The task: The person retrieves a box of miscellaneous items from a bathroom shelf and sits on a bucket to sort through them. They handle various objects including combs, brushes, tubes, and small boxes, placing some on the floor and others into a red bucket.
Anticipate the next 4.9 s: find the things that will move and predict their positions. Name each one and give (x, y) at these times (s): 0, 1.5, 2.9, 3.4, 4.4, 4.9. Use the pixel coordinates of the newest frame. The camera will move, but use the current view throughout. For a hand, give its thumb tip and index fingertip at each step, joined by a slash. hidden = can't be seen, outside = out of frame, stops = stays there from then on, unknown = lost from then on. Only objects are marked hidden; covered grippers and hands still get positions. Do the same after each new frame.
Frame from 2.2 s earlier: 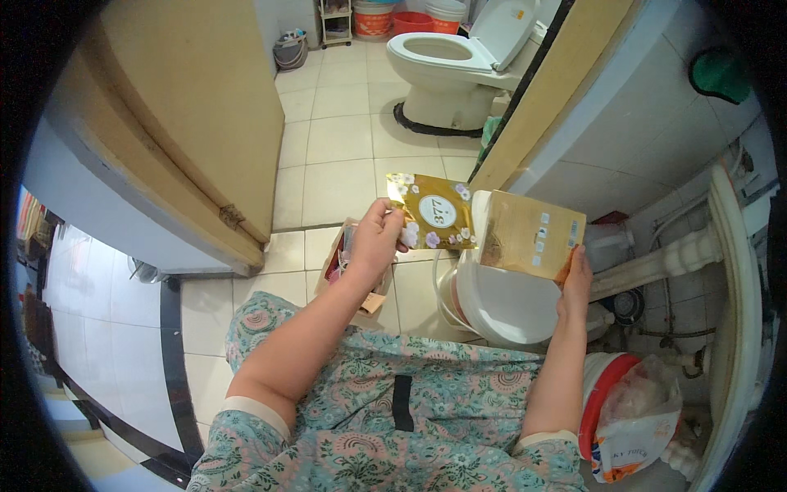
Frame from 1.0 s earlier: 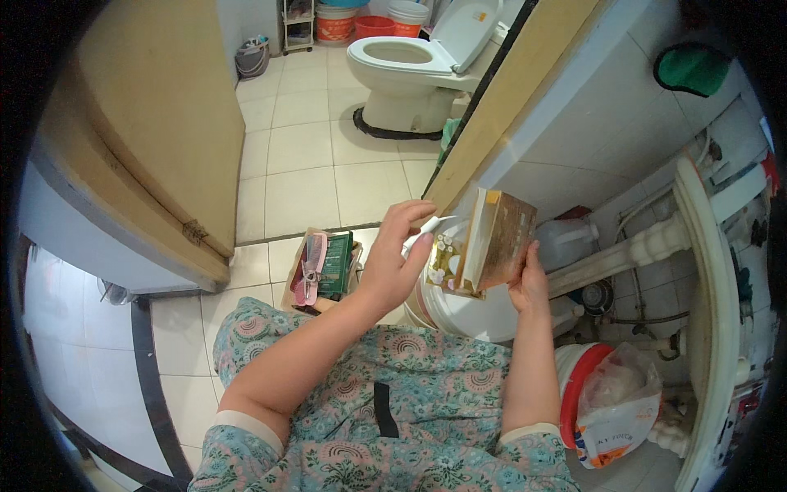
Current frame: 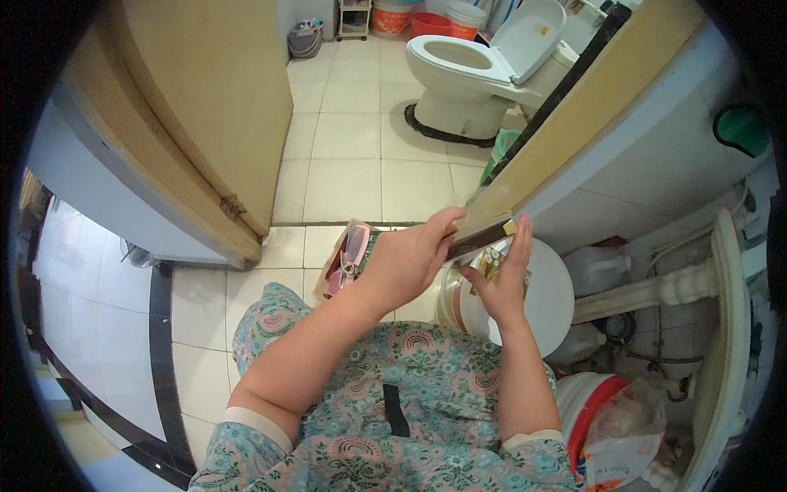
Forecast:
gold cardboard mask box: (481, 235) (465, 214) (316, 283) stops
green cardboard mask box: (373, 246) (373, 246) (382, 247) (385, 230) (467, 261) (467, 264)
left hand: (441, 240)/(452, 207) (429, 248)/(428, 250) (378, 275)/(366, 247) (368, 239)/(360, 224) (404, 276)/(425, 244) (438, 287)/(450, 271)
right hand: (466, 266)/(525, 219) (483, 239)/(471, 231) (487, 251)/(479, 244) (487, 249)/(477, 243) (476, 266)/(477, 238) (459, 265)/(465, 242)

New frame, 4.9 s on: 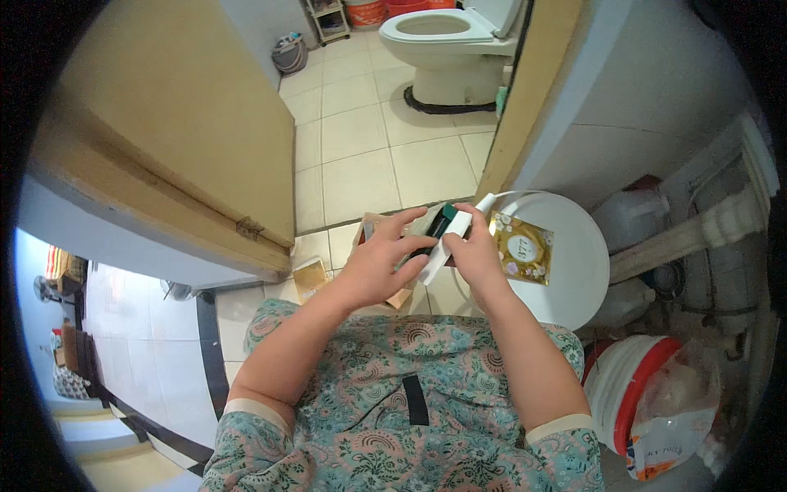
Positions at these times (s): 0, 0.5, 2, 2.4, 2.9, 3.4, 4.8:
gold floral foil sachet: (521, 248) (521, 248) (521, 248) hidden hidden hidden (507, 220)
green cardboard mask box: (439, 231) (419, 207) (409, 261) (419, 235) (420, 227) (299, 202) (278, 312)
bunch of green mask sachets: hidden hidden (454, 203) (520, 247) (520, 247) (520, 247) (501, 245)
left hand: (423, 263)/(434, 244) (410, 242)/(404, 234) (394, 176)/(422, 185) (477, 215)/(478, 208) (381, 252)/(389, 213) (282, 230)/(271, 219) (484, 235)/(466, 221)
right hand: (450, 235)/(456, 209) (437, 231)/(447, 196) (424, 225)/(429, 208) (430, 242)/(439, 216) (454, 226)/(463, 211) (436, 232)/(437, 223) (500, 261)/(526, 237)

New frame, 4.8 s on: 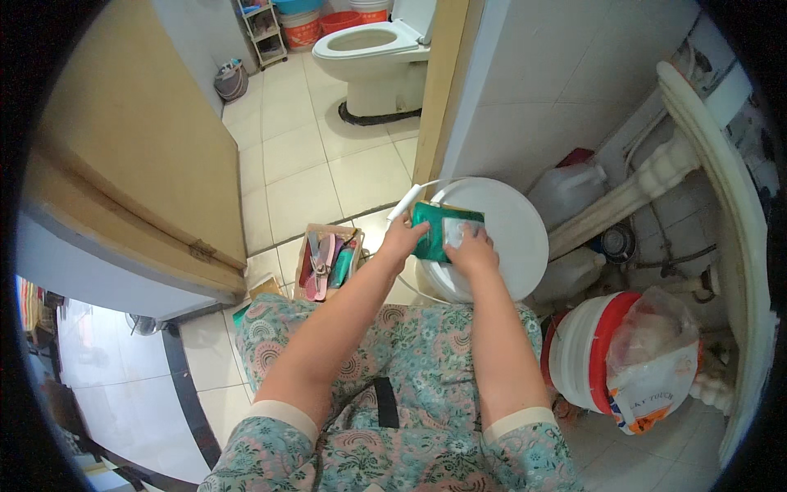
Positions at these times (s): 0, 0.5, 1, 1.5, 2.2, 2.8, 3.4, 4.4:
gold floral foil sachet: (448, 207) (451, 227) (472, 219) (477, 225) (487, 198) hidden hidden hidden
bunch of green mask sachets: (446, 232) (451, 258) (456, 247) (449, 256) (462, 243) (502, 277) (348, 221) (273, 313)
left hand: (429, 226)/(410, 216) (428, 254)/(423, 245) (428, 237)/(428, 220) (422, 231)/(419, 225) (430, 238)/(425, 226) (477, 300)/(474, 264) (330, 236)/(325, 221) (298, 282)/(282, 276)
right hand: (448, 249)/(469, 224) (494, 246)/(513, 232) (488, 236)/(497, 213) (471, 253)/(465, 239) (529, 259)/(499, 235) (530, 278)/(529, 254) (425, 239)/(434, 216) (368, 216)/(368, 211)

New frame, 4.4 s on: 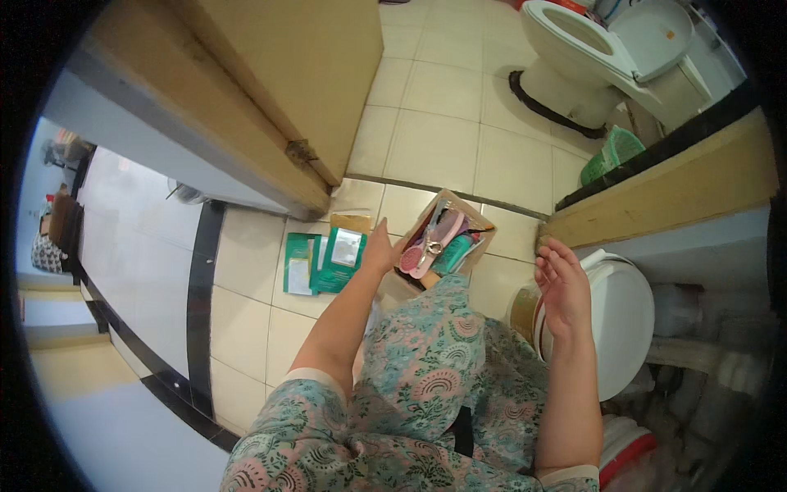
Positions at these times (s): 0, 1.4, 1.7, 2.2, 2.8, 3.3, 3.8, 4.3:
peach cosmetic tube: (429, 280) (429, 280) (435, 277) (552, 258) (636, 309) (623, 310) (606, 312) (606, 312)
left hand: (397, 241)/(382, 224) (425, 257)/(445, 241) (437, 282)/(447, 267) (586, 252)/(571, 250) (546, 247)/(547, 232) (425, 251)/(417, 229) (411, 262)/(407, 267) (415, 264)/(411, 268)
right hand: (554, 252)/(551, 243) (561, 262)/(553, 249) (579, 264)/(571, 248) (646, 287)/(644, 273) (650, 314)/(645, 305) (636, 286)/(635, 273) (609, 280)/(605, 267) (643, 290)/(642, 279)

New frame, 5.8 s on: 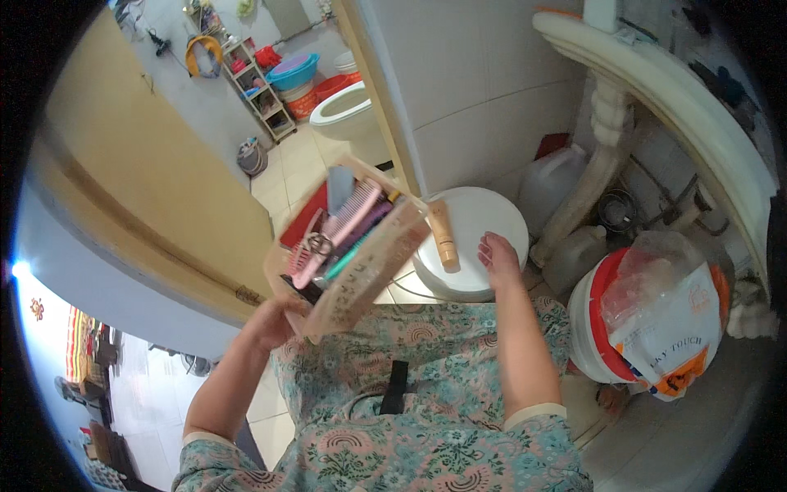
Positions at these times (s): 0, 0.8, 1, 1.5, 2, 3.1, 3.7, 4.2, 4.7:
beige plastic basket of toiletries: (348, 246) (426, 317) (420, 349) (432, 362) (433, 371) stops
pink comb: (338, 230) (338, 230) (338, 230) (338, 230) (338, 230) (474, 273) (486, 190) (433, 229) (433, 229)
metal hair claw clip: (315, 242) (315, 242) (315, 242) (315, 242) (315, 242) (407, 253) (451, 199) (433, 222) (433, 222)
left hand: (299, 301)/(309, 301) (353, 318)/(363, 307) (338, 345)/(352, 325) (348, 352)/(350, 338) (345, 340)/(336, 303) (387, 274)/(403, 250) (436, 212)/(437, 193) (423, 215)/(430, 205) (401, 350)/(426, 327)
right hand: (492, 235)/(489, 231) (500, 311)/(508, 282) (498, 351)/(515, 309) (516, 374)/(532, 332) (508, 369)/(511, 326) (478, 271)/(471, 255) (475, 188)/(482, 177) (488, 219)/(505, 203) (458, 375)/(464, 334)

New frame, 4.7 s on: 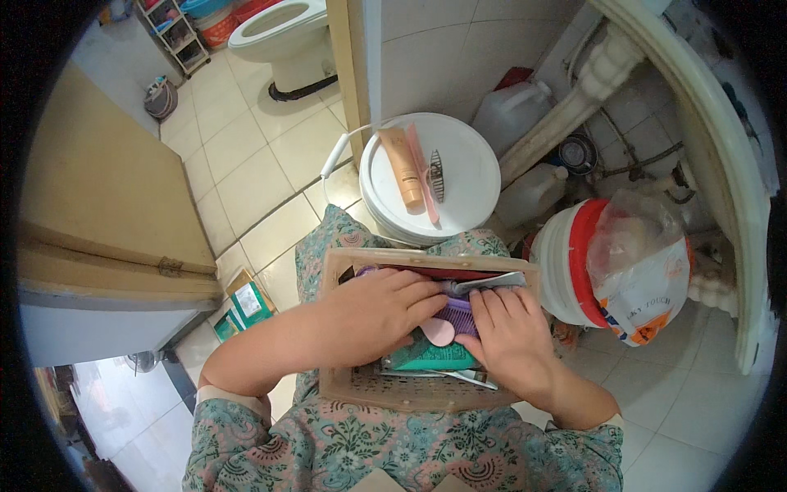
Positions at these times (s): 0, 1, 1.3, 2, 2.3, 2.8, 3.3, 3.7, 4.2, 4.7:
red face mask sachet: (440, 273) (434, 237) (432, 223) (293, 154) (243, 158) (286, 144) (405, 161) (352, 169) (198, 179) (242, 300)
pale blue face mask sachet: hidden (468, 294) (488, 301) (400, 201) (412, 191) (415, 179) (489, 162) (450, 122) hidden hidden
left hand: (414, 332)/(440, 302) (407, 314)/(423, 297) (351, 232)/(346, 219) (243, 188)/(245, 176) (215, 198)/(215, 176) (285, 220)/(284, 196) (388, 247)/(363, 174) (321, 204)/(331, 180) (194, 206)/(200, 188) (240, 310)/(233, 304)
right hand: (469, 343)/(474, 301) (497, 325)/(504, 307) (526, 293)/(557, 242) (416, 196)/(406, 181) (436, 182)/(421, 173) (442, 174)/(421, 168) (436, 176)/(413, 161) (417, 167)/(396, 143) (425, 199)/(407, 174) (371, 248)/(353, 227)

